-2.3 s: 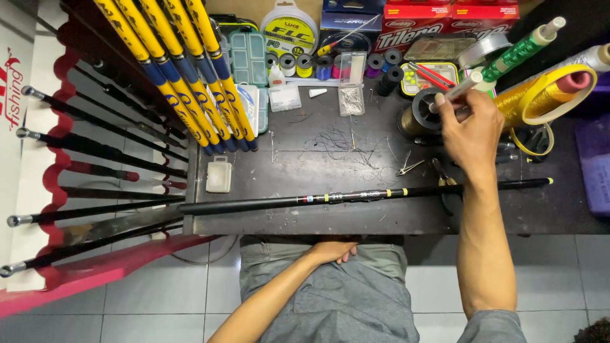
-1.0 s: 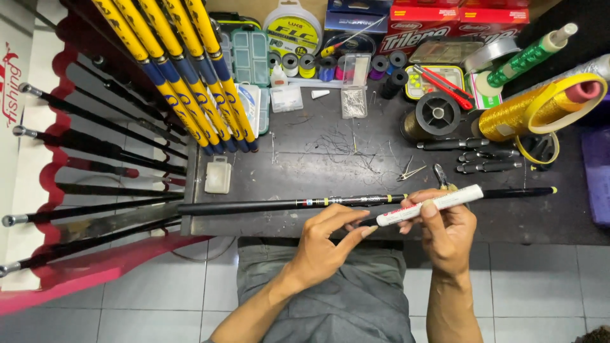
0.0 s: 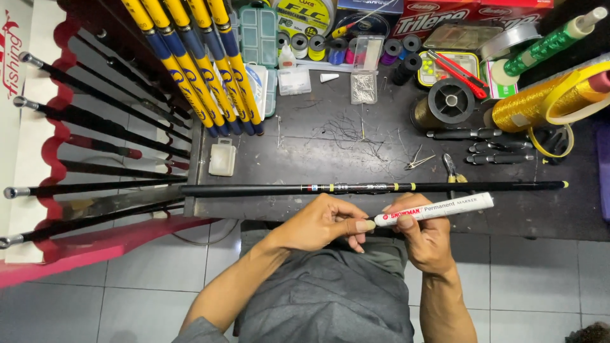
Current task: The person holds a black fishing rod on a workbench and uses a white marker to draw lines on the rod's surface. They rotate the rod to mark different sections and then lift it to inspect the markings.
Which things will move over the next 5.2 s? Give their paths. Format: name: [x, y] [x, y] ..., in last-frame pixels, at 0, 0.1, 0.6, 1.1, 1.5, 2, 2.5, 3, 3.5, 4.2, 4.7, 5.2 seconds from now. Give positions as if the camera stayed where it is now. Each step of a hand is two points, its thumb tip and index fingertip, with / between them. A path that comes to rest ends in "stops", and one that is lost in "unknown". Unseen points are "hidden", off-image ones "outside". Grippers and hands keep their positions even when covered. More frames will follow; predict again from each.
white permanent marker: [434, 210] [436, 213] [481, 222] [461, 212] [450, 205] [453, 197] [449, 194] [448, 164] [443, 138] [446, 138] [444, 144] [443, 146]
small black marker cap: [370, 222] [363, 212] [333, 165] [322, 146] [314, 133] [305, 118] stops
black fishing rod with yellow bands: [374, 188] [374, 188] [374, 188] [374, 188] [374, 188] [374, 188] [374, 166] [370, 152] [366, 144] stops
left hand: [369, 227]/[375, 229] [370, 227]/[373, 231] [333, 173]/[333, 161] [298, 137]/[304, 113] [307, 133]/[309, 105] [299, 196]/[296, 186] [293, 178]/[290, 172] [293, 161]/[290, 155] [288, 153]/[287, 146] [289, 150]/[283, 142] stops
right hand: [404, 213]/[388, 210] [408, 217]/[390, 211] [462, 220]/[445, 200] [443, 206]/[427, 191] [421, 193]/[421, 179] [429, 175]/[431, 165] [421, 172]/[424, 155] [410, 147]/[410, 135] [402, 132]/[398, 127] [402, 135]/[403, 129] [402, 132]/[401, 132] [400, 138]/[400, 139]

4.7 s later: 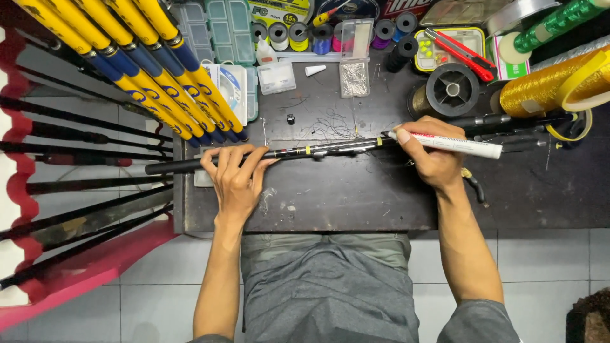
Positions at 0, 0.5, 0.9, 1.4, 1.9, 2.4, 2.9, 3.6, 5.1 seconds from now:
right hand: [396, 131]/[395, 131] [395, 137]/[395, 138] [392, 133]/[392, 134] [395, 134]/[399, 136] [392, 133]/[395, 141] stops

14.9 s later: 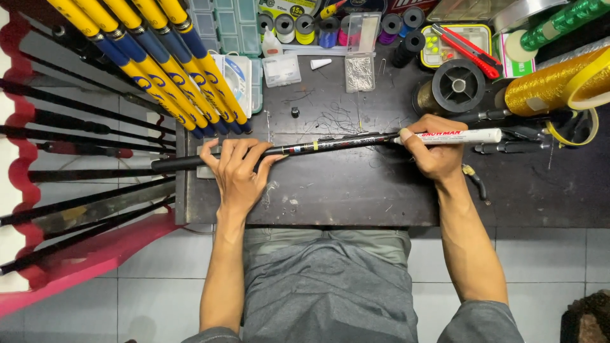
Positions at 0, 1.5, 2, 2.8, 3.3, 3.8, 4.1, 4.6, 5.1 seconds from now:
white permanent marker: [445, 137] [444, 137] [446, 137] [443, 138] [442, 139] [442, 139] [453, 135] [459, 134] [469, 135]
right hand: [398, 130]/[405, 142] [398, 129]/[405, 140] [400, 129]/[405, 141] [398, 129]/[404, 141] [397, 128]/[403, 139] [396, 130]/[403, 143] [406, 124]/[408, 132] [411, 122]/[410, 124] [420, 122]/[419, 123]

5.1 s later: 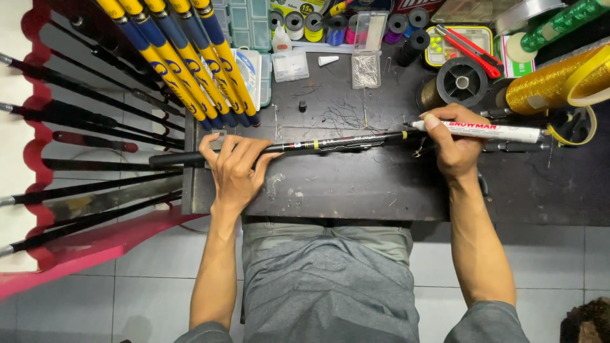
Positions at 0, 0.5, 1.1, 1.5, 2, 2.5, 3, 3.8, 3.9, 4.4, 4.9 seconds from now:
white permanent marker: [473, 130] [448, 130] [439, 120] [435, 116] [433, 116] [433, 116] [430, 122] [428, 126] [425, 129] [422, 137] [419, 138]
black fishing rod with yellow bands: [360, 140] [343, 145] [330, 143] [328, 141] [328, 140] [329, 140] [329, 141] [327, 141] stops
left hand: [278, 150]/[272, 145] [259, 153]/[252, 148] [246, 150]/[241, 145] [242, 147]/[238, 142] [249, 153]/[238, 139] [338, 156]/[330, 132] [327, 153]/[325, 139] [326, 148]/[323, 140] stops
right hand: [425, 117]/[424, 118] [402, 122]/[401, 125] [395, 118]/[393, 122] [392, 115]/[390, 119] [392, 114]/[390, 119] [393, 115]/[391, 120] [384, 120]/[383, 121] [383, 122]/[380, 119] [380, 126]/[378, 121] [379, 129]/[379, 133] [377, 128]/[378, 134]

